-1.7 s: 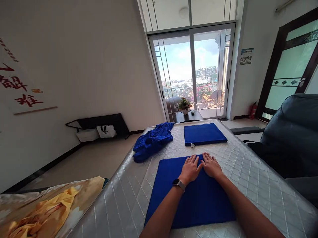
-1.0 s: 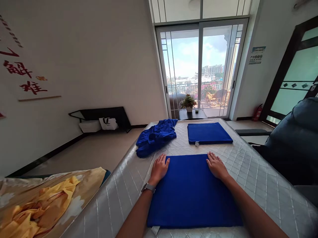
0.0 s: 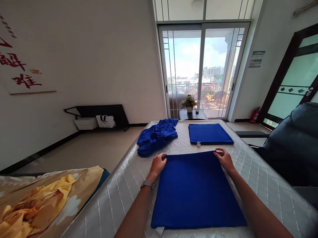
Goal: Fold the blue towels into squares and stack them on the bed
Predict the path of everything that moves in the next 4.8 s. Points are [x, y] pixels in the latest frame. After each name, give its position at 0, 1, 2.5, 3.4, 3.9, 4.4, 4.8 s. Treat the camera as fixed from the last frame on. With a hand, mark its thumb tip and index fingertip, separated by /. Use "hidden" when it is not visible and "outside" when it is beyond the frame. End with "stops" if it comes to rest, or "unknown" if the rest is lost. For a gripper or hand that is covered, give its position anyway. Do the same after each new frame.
blue towel: [195, 187] [211, 200] [193, 185] stops
left hand: [167, 159]/[168, 155] [122, 173]/[113, 165] [166, 154]/[167, 151] [172, 160]/[165, 155] [171, 161]/[166, 155] [171, 160]/[166, 154] [215, 169]/[210, 159]
right hand: [214, 152]/[215, 150] [307, 171]/[312, 166] [211, 157]/[209, 152] [208, 160]/[210, 154] [208, 161]/[210, 154] [209, 167]/[211, 159] [211, 169]/[211, 159]

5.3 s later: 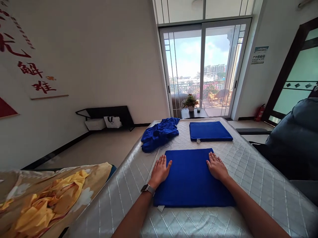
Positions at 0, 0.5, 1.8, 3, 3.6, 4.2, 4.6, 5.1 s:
left hand: [171, 162]/[165, 156] [171, 163]/[165, 157] [172, 186]/[167, 171] [170, 201]/[163, 184] [211, 173]/[206, 162] [170, 169]/[164, 161] stops
right hand: [207, 161]/[209, 154] [208, 166]/[210, 157] [210, 170]/[211, 161] [214, 190]/[215, 176] [209, 172]/[209, 162] [208, 172]/[209, 162] [203, 157]/[205, 150] [204, 155]/[206, 149]

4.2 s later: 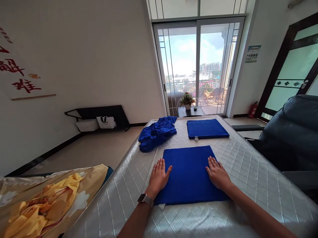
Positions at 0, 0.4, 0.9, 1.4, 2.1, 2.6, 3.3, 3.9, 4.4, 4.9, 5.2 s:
left hand: [170, 168]/[163, 160] [171, 167]/[163, 160] [171, 166]/[163, 158] [208, 153]/[204, 148] [174, 153]/[167, 149] [173, 153]/[167, 149] [174, 152]/[167, 146] [195, 159]/[191, 151] [174, 161]/[167, 155] stops
right hand: [207, 168]/[208, 159] [202, 154]/[204, 147] stops

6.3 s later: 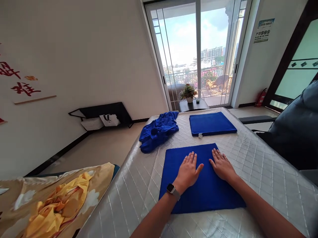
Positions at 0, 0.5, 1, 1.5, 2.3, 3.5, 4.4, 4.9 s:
left hand: [202, 166]/[197, 154] [213, 171]/[208, 156] [200, 187]/[197, 170] [183, 203]/[178, 181] [214, 192]/[210, 173] [194, 189]/[187, 171] [177, 169]/[170, 159] [176, 169]/[169, 159]
right hand: [210, 160]/[212, 151] [210, 160]/[210, 150] [211, 160]/[212, 151] [212, 162]/[212, 153] [220, 194]/[220, 178] [213, 167]/[214, 156] [214, 167]/[214, 156] [207, 152]/[209, 144]

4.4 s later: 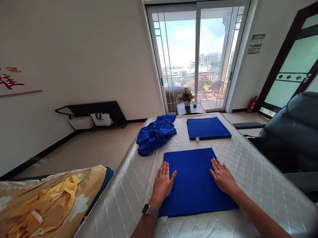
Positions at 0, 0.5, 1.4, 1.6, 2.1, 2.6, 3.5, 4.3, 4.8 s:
blue towel: [193, 180] [193, 180] [193, 180] [193, 180] [193, 180] [193, 180] [192, 179] [205, 147] [212, 130]
left hand: [175, 173]/[168, 162] [174, 173]/[168, 163] [207, 159]/[203, 151] [182, 159]/[176, 153] [172, 161]/[165, 155] [169, 161]/[167, 156] [169, 218]/[168, 208] unknown
right hand: [211, 171]/[211, 161] [205, 156]/[206, 149] [206, 157]/[207, 149] [206, 156]/[207, 149] [206, 157]/[206, 149] [209, 161]/[205, 156] [238, 205]/[229, 200] unknown

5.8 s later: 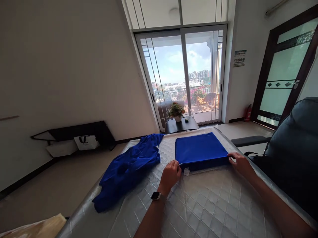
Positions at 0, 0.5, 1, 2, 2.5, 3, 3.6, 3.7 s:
blue towel: [126, 175] [126, 175] [126, 175] [130, 205] outside outside outside outside
left hand: [178, 166]/[180, 166] [180, 169]/[182, 166] [186, 174]/[185, 164] [109, 172]/[114, 169] outside unknown
right hand: [229, 158]/[226, 156] [230, 161]/[228, 160] [220, 165]/[217, 156] [222, 165]/[219, 157] outside unknown

